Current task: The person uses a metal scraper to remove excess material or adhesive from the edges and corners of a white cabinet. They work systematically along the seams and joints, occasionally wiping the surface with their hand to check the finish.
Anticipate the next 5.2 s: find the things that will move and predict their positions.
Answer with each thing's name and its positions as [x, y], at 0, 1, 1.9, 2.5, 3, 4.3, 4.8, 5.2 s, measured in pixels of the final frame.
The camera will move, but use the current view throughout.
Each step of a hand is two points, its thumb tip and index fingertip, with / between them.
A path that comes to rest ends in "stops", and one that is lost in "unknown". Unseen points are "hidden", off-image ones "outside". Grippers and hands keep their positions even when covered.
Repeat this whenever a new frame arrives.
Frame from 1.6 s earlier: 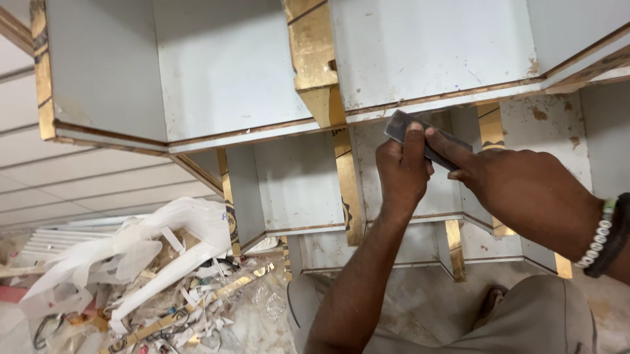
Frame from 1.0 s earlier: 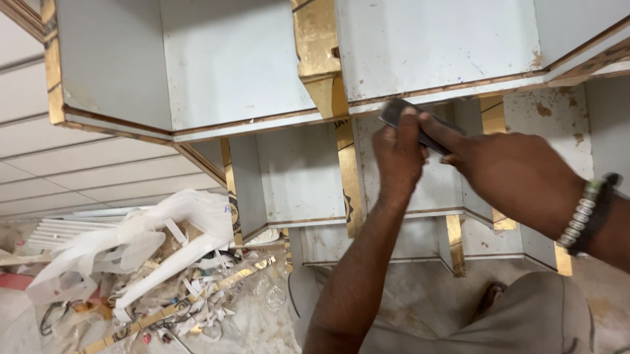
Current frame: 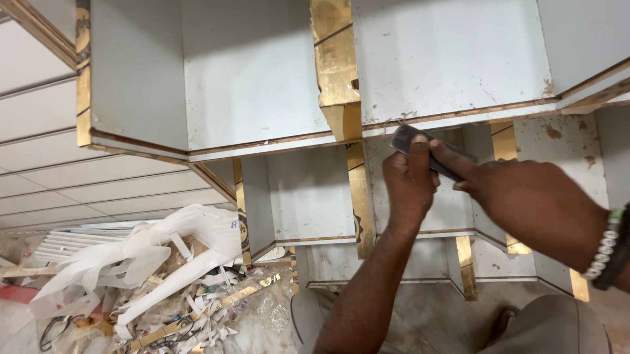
wide metal chisel scraper with wooden handle: [445, 168] [442, 170] [438, 167] [427, 165] [428, 165] [420, 160] [423, 162] [414, 227]
left hand: [420, 138]/[437, 159] [419, 145]/[438, 164] [416, 139]/[434, 161] [404, 138]/[421, 155] [409, 138]/[426, 157] [399, 135]/[416, 158] [400, 134]/[417, 155] [389, 206]/[399, 229]
right hand: [463, 196]/[446, 147] [470, 201]/[447, 155] [459, 196]/[440, 149] [449, 192]/[428, 148] [441, 189]/[423, 143] [441, 185]/[425, 142] [439, 187]/[419, 139] [424, 207]/[423, 157]

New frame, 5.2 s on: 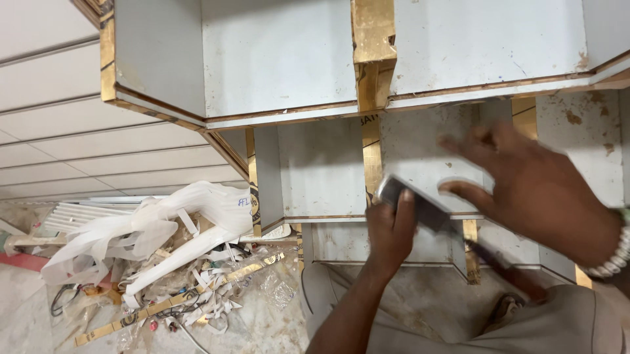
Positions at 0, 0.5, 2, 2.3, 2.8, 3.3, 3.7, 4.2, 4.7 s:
wide metal chisel scraper with wooden handle: [433, 216] [390, 313] [456, 273] [546, 263] [555, 269] [581, 289] [564, 298] [571, 295] [598, 272]
left hand: [408, 193]/[416, 217] [377, 290]/[373, 318] [455, 259]/[437, 271] [485, 122]/[461, 57] [467, 94]/[456, 85] [474, 119]/[493, 112] outside [595, 173]/[600, 92] outside
right hand: [449, 195]/[448, 142] [381, 116]/[392, 105] [458, 313]/[446, 301] [529, 307]/[515, 306] [530, 309]/[515, 308] [551, 324]/[533, 322] [540, 342]/[522, 339] [550, 340]/[532, 340] [589, 327]/[567, 325]

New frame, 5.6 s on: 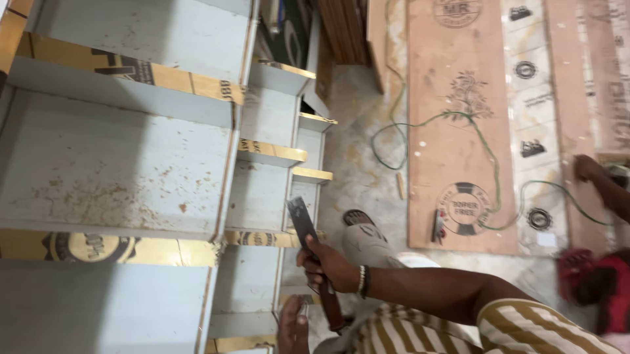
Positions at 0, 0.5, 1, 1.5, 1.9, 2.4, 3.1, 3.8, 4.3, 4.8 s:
wide metal chisel scraper with wooden handle: [305, 231] [311, 256] [290, 285] [268, 301] [268, 298] [270, 293] [268, 289] stops
left hand: [301, 304]/[294, 295] [332, 317]/[337, 308] [304, 338]/[315, 341] [287, 352]/[295, 352] [286, 353]/outside outside [293, 349]/outside [288, 339]/[296, 338] [291, 334]/[299, 338] [293, 330]/[300, 335]
right hand: [310, 235]/[304, 266] [310, 269]/[303, 283] [293, 296]/[285, 312] [271, 310]/[272, 333] [270, 309]/[271, 334] [270, 308]/[273, 332] [265, 300]/[270, 323] [267, 298]/[272, 320] [270, 294]/[275, 317] [272, 293]/[277, 316]

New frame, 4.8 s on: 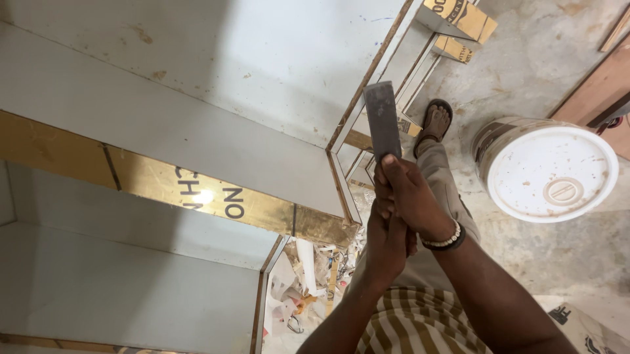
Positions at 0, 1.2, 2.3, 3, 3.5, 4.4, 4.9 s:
wide metal chisel scraper with wooden handle: [385, 141] [391, 133] [399, 128] [401, 120] [395, 127] [400, 106] [399, 114]
left hand: [400, 203]/[405, 209] [399, 201]/[405, 203] [407, 195]/[412, 197] [404, 192]/[409, 195] [407, 188]/[412, 187] [405, 181]/[411, 182] [408, 180]/[413, 178]
right hand: [388, 153]/[386, 182] [393, 149]/[390, 177] [401, 143]/[395, 171] [402, 140]/[395, 170] [401, 138]/[397, 166] [402, 127]/[394, 158] [401, 125]/[396, 155]

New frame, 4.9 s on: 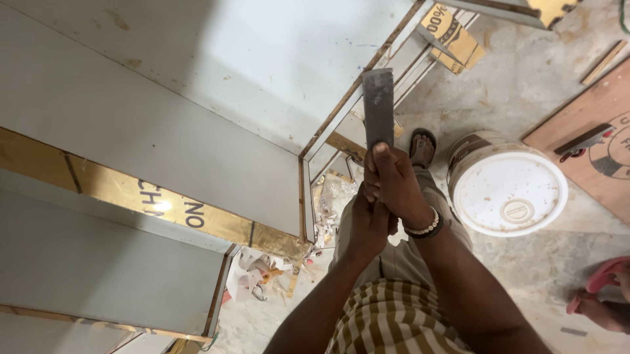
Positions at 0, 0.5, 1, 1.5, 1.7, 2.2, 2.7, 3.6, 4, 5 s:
wide metal chisel scraper with wooden handle: [379, 129] [378, 122] [386, 110] [385, 115] [385, 109] [391, 105] [395, 92] [402, 93] [402, 92] [577, 163]
left hand: [385, 190]/[390, 189] [381, 189]/[386, 191] [385, 182]/[389, 182] [387, 181]/[391, 178] [388, 180]/[393, 182] [390, 181]/[394, 177] [395, 170]/[397, 169] [397, 170]/[402, 172] [401, 161]/[405, 166] outside
right hand: [381, 140]/[375, 167] [379, 139]/[373, 167] [385, 131]/[377, 160] [387, 125]/[379, 156] [388, 126]/[380, 156] [392, 124]/[383, 153] [396, 110]/[387, 141] [401, 110]/[392, 140] [404, 102]/[395, 132] [570, 172]/[554, 197]

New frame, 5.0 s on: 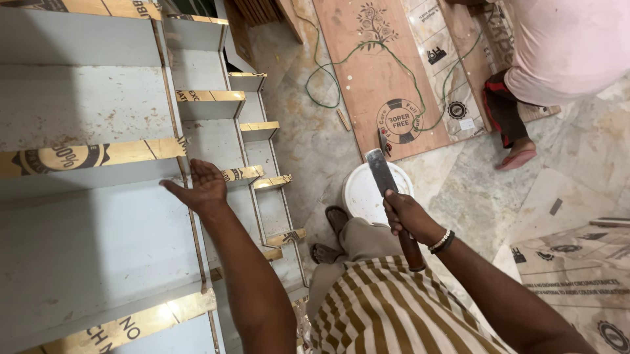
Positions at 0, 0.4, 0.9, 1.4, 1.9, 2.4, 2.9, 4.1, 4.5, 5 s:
wide metal chisel scraper with wooden handle: [385, 183] [357, 170] [320, 151] [320, 148] [325, 180] [298, 205] [230, 279] [222, 276] [223, 257] [224, 249]
left hand: [160, 180]/[192, 162] [184, 179]/[199, 169] [207, 208]/[214, 208] [281, 217]/[282, 213] [231, 188]/[241, 178] [266, 218]/[274, 212] [253, 331]/[274, 339] [243, 333]/[267, 347] [248, 307]/[272, 324] [249, 298]/[274, 310]
right hand: [387, 191]/[392, 212] [358, 179]/[363, 198] [323, 160]/[331, 178] [325, 157]/[333, 173] [328, 189]/[334, 206] [301, 214]/[303, 231] [230, 290]/[237, 312] [221, 287]/[227, 311] [222, 266]/[230, 289] [223, 256]/[231, 279]

